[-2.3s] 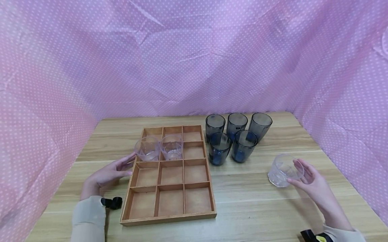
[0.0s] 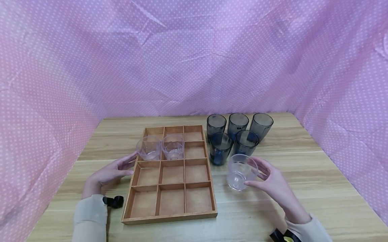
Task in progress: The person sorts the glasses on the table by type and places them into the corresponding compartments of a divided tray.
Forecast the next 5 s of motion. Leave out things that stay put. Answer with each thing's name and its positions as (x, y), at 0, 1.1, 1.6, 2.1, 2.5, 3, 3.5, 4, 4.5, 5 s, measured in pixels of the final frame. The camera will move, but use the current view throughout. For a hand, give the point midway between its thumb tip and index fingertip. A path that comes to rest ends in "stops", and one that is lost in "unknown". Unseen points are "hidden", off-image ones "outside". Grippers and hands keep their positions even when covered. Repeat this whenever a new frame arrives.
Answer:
clear short glass: (242, 172) (210, 163) (201, 159) (195, 153) (193, 149) (196, 147) stops
right hand: (247, 171) (213, 161) (203, 155) (197, 150) (194, 147) (197, 144) (196, 142) stops

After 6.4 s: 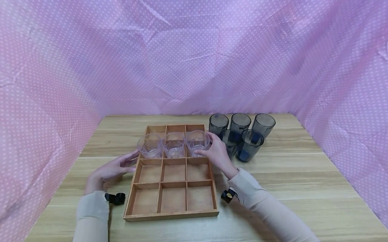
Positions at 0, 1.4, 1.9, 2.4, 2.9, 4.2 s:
right hand: (199, 142) (200, 143) (204, 143) (215, 146) (226, 149) (237, 150)

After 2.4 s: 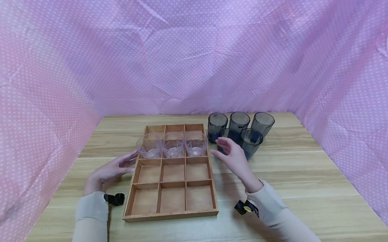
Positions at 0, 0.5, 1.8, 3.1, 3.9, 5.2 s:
dark gray tall glass: (227, 143) (227, 143) (227, 143) (220, 144) (220, 144) (220, 149)
right hand: (214, 145) (225, 148) (236, 149) (225, 143) (222, 140) (223, 145)

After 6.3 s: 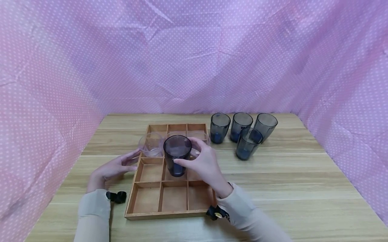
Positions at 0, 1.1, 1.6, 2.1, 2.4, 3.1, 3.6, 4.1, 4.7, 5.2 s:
dark gray tall glass: (178, 155) (150, 158) (149, 162) stops
right hand: (178, 150) (150, 154) (147, 160) (147, 164) (147, 164) (152, 160) (161, 155) (172, 153) (200, 151) (224, 141)

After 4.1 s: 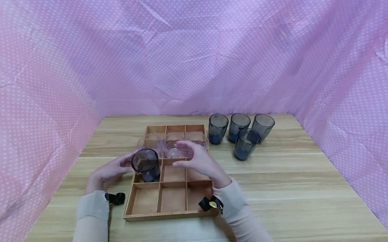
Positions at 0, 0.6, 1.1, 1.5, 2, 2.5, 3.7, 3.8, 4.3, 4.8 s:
dark gray tall glass: (246, 145) (246, 145) (246, 145) (246, 145) (246, 145) (246, 145) (245, 146) (244, 146) (238, 145) (229, 145)
right hand: (171, 154) (199, 151) (222, 142) (239, 134) (253, 131) (254, 137) (247, 141) (247, 140) (240, 140) (231, 140)

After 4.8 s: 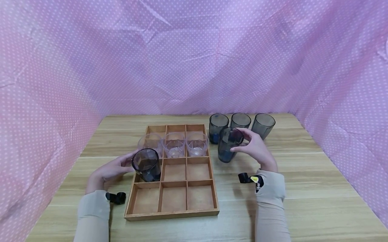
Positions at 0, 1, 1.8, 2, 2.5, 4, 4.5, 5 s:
dark gray tall glass: (230, 145) (210, 149) (192, 152) (186, 153) (179, 157) (176, 162) stops
right hand: (232, 140) (211, 144) (192, 148) (186, 149) (180, 153) (176, 158) stops

